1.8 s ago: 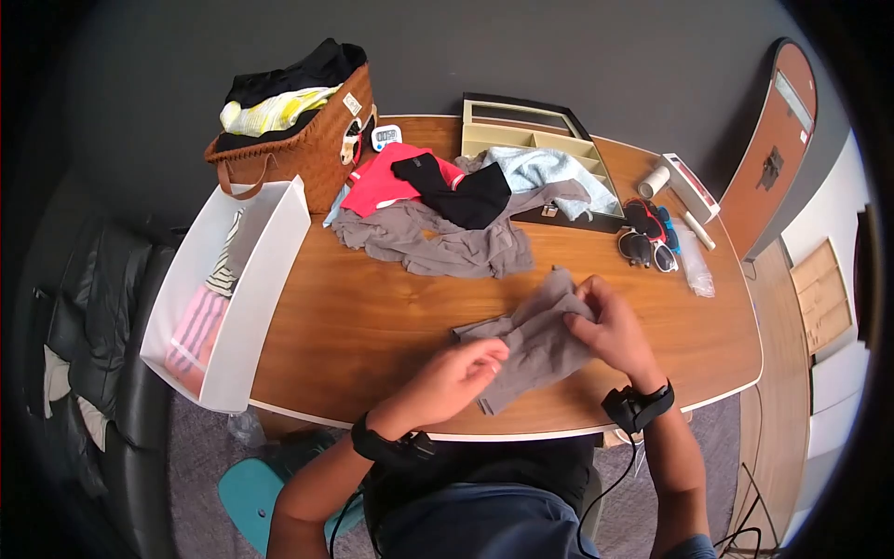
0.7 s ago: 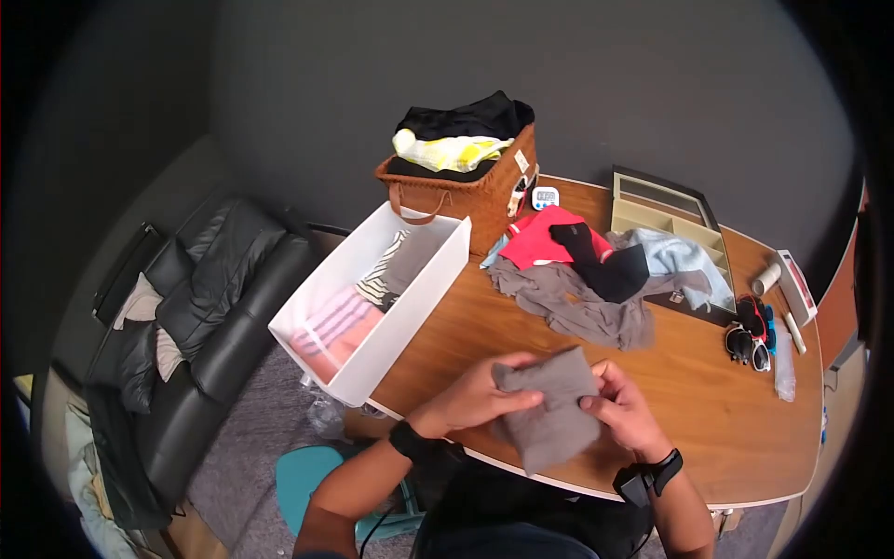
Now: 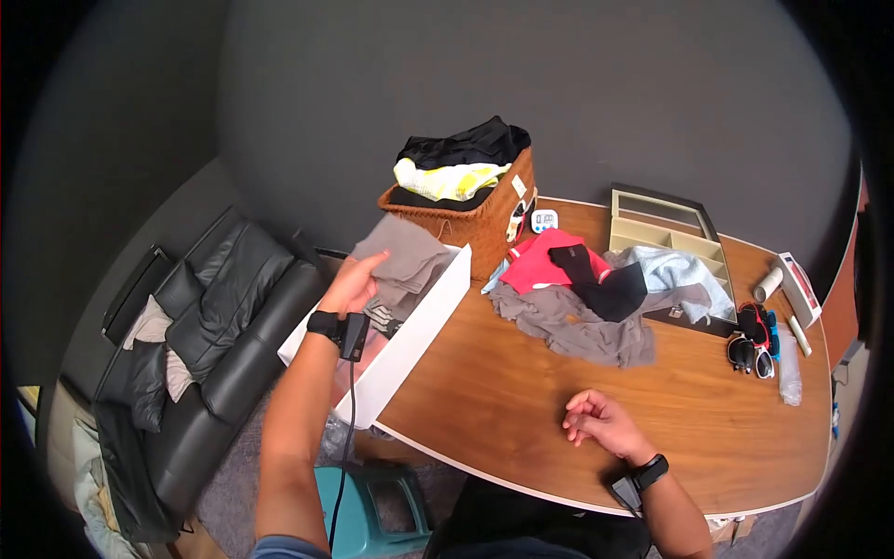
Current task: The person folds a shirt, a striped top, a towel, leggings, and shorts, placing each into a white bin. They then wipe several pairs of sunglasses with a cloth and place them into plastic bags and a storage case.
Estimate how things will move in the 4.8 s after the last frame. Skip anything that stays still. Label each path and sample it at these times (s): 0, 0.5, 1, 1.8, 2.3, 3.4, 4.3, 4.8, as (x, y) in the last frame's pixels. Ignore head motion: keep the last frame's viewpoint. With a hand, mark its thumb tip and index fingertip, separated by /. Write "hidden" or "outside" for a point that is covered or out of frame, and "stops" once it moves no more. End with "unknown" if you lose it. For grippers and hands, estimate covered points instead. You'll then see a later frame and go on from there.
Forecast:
gray leggings: (402, 254) (424, 278) (413, 278) stops
black underwear: (603, 286) (603, 286) (603, 286) (607, 395) (586, 417) (593, 434) (577, 422) (554, 418)
left hand: (386, 253)/(389, 247) (431, 285)/(435, 272) (560, 282)/(565, 264) (655, 366)/(659, 366) (563, 403)/(573, 387) (565, 405)/(567, 410) (558, 404)/(564, 386) (561, 418)/(562, 394)
right hand: (574, 421)/(571, 410) (568, 427)/(566, 416) (570, 422)/(555, 423) (660, 371)/(647, 335) (645, 428)/(637, 420) (622, 406)/(619, 379) (621, 412)/(632, 400) (579, 413)/(577, 384)

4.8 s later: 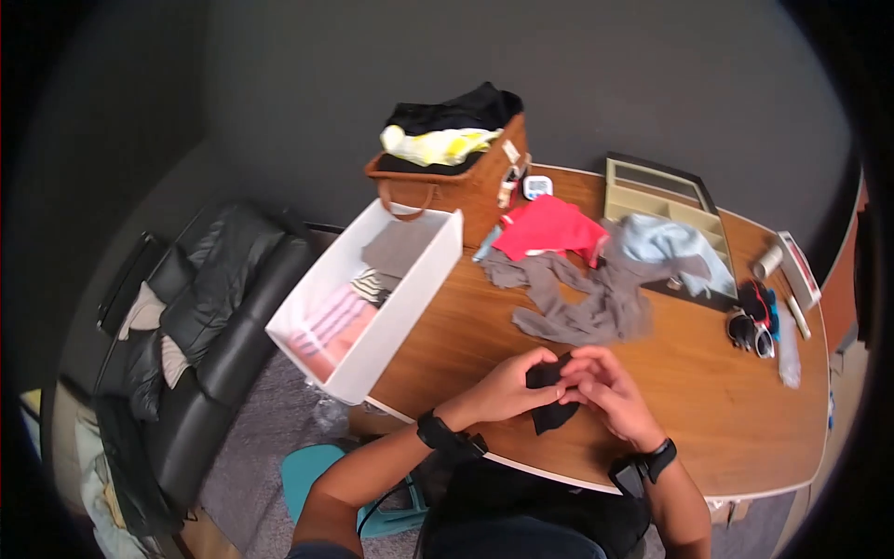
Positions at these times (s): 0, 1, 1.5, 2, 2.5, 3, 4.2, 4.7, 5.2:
black underwear: (550, 391) (380, 231) (375, 235) stops
gray leggings: (548, 296) (548, 296) (548, 296) (558, 288) (581, 345) (530, 296) (541, 337) (655, 333) (638, 380)
left hand: (558, 391)/(559, 366) (373, 241)/(375, 228) (368, 207)/(374, 203) (607, 321)/(603, 307) (591, 324)/(594, 313) (492, 234)/(502, 219) (426, 113)/(467, 62) (480, 188)/(486, 182) (552, 310)/(553, 285)
right hand: (577, 386)/(574, 355) (562, 398)/(558, 388) (560, 399)/(555, 390) (568, 410)/(552, 408) (611, 366)/(613, 328) (590, 392)/(586, 380) (543, 402)/(545, 392) (753, 332)/(741, 338) (720, 421)/(735, 387)

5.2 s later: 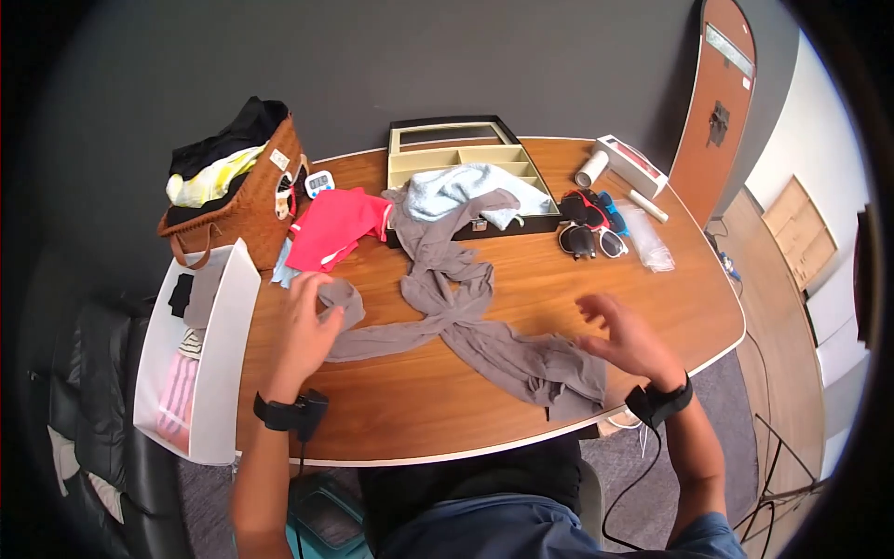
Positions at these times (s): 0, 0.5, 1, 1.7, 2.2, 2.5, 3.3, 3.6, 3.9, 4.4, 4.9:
gray leggings: (468, 335) (465, 336) (517, 349) (476, 360) (496, 347) (493, 347) (502, 347) (496, 346) (507, 329) (511, 338) (514, 339)
left hand: (339, 305)/(330, 280) (532, 401)/(540, 349) (379, 358)/(393, 333) (263, 380)/(273, 367) (278, 386)/(282, 374) (277, 384)/(281, 371) (280, 376)/(283, 364) (275, 375)/(278, 362) (295, 381)/(287, 374) (289, 363)/(287, 369) (280, 348)/(279, 357)
right hand: (580, 342)/(582, 302) (593, 383)/(587, 356) (670, 326)/(663, 297) (678, 329)/(672, 322) (661, 335)/(666, 307) (655, 341)/(653, 325) (673, 308)/(676, 290) (669, 303)/(670, 294) (697, 285)/(690, 281) (695, 291)/(693, 286) (702, 298)/(705, 296)

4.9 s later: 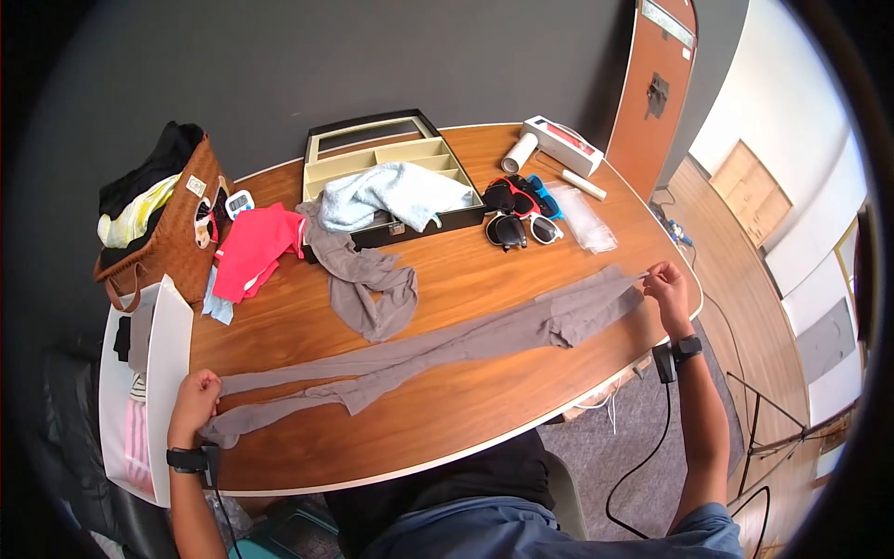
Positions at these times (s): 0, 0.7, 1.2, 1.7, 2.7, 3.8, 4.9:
gray leggings: (444, 345) (434, 351) (414, 349) (403, 355) (401, 354) (446, 343) (426, 343)
left hand: (218, 382)/(219, 391) (220, 377)/(220, 387) (217, 377)/(211, 379) (235, 410)/(228, 396) (204, 368)/(201, 357) (216, 421)/(218, 408) (209, 435)/(213, 431)
right hand: (650, 276)/(653, 274) (624, 279)/(628, 270) (635, 276)/(640, 273) (615, 289)/(615, 281) (613, 328)/(617, 295) (669, 317)/(665, 302) (664, 285)/(658, 281)

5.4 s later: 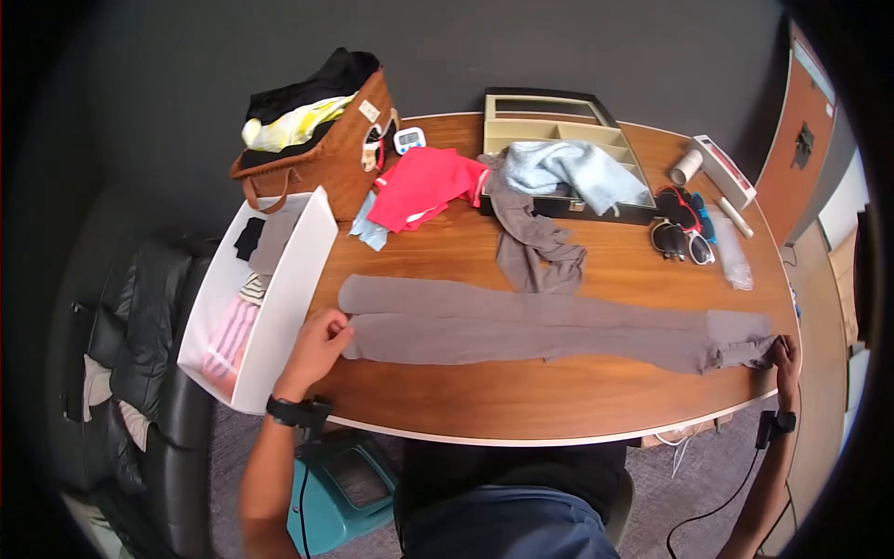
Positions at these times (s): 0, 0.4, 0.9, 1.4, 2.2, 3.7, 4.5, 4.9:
gray leggings: (556, 326) (553, 317) (570, 319) (601, 321) (561, 323) (586, 354) (533, 366) (547, 362)
left hand: (353, 331)/(345, 328) (307, 277)/(301, 265) (338, 291)/(336, 279) (303, 264)/(303, 249) (357, 290)/(353, 276) (502, 369)/(502, 359) (445, 346)/(453, 338) (511, 398)/(516, 389)
right hand: (778, 342)/(774, 338) (792, 314)/(789, 306) (775, 317)/(772, 315) (808, 307)/(803, 306) (768, 356)/(775, 354) (707, 335)/(718, 330) (610, 333)/(618, 318) (600, 358)/(608, 348)

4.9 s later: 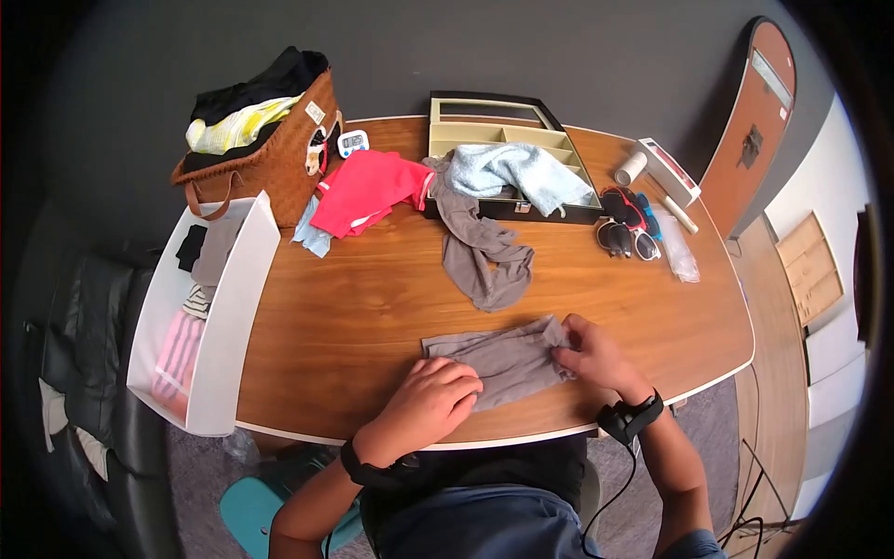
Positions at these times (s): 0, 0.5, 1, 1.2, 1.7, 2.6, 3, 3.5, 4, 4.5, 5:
gray leggings: (503, 362) (470, 376) (430, 394) (376, 398) (189, 310) (200, 308) stops
gray leggings: (482, 249) (482, 249) (482, 249) (482, 249) (482, 249) (490, 250) (473, 280) (384, 309) (469, 386) (460, 380) (406, 412)
left hand: (471, 401)/(474, 391) (413, 359)/(417, 343) (427, 382)/(403, 320) (370, 389)/(366, 335) (169, 304)/(160, 285) (482, 264)/(487, 241) (468, 284)/(468, 279) (320, 320)/(329, 318) outside unknown
right hand: (555, 355)/(562, 345) (520, 347)/(530, 331) (450, 389)/(454, 362) (420, 388)/(415, 351) (438, 373)/(424, 348) (451, 390)/(435, 398) (452, 401)/(434, 396) (461, 420)/(433, 412) (464, 360)/(431, 321) (504, 271)/(469, 275) (588, 256)/(572, 257)

